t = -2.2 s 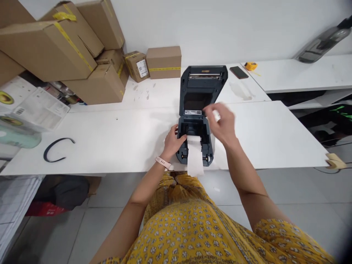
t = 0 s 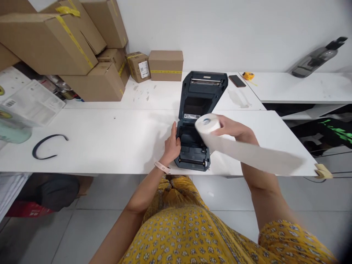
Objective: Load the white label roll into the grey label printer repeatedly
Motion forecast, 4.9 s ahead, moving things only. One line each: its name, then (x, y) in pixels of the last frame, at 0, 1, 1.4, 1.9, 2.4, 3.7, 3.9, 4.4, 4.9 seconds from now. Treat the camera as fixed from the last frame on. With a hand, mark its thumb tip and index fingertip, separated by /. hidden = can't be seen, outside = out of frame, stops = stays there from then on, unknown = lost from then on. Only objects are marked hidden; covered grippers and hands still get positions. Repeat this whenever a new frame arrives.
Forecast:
grey label printer: (196, 128) (194, 128) (193, 136) (195, 141) stops
left hand: (181, 137)/(175, 121) (179, 137)/(181, 127) (180, 174)/(193, 167) (184, 180)/(187, 177) (203, 133)/(204, 120) (192, 173)/(183, 185) (190, 172)/(184, 185) (170, 161)/(174, 167) (176, 160)/(173, 145)

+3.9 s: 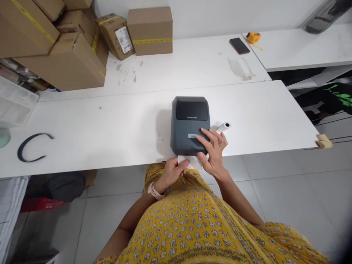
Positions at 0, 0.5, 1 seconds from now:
left hand: (189, 159)/(184, 172) (167, 150)/(172, 155) (173, 149)/(168, 133)
right hand: (199, 151)/(195, 137) (198, 144)/(191, 137) (212, 149)/(215, 130)

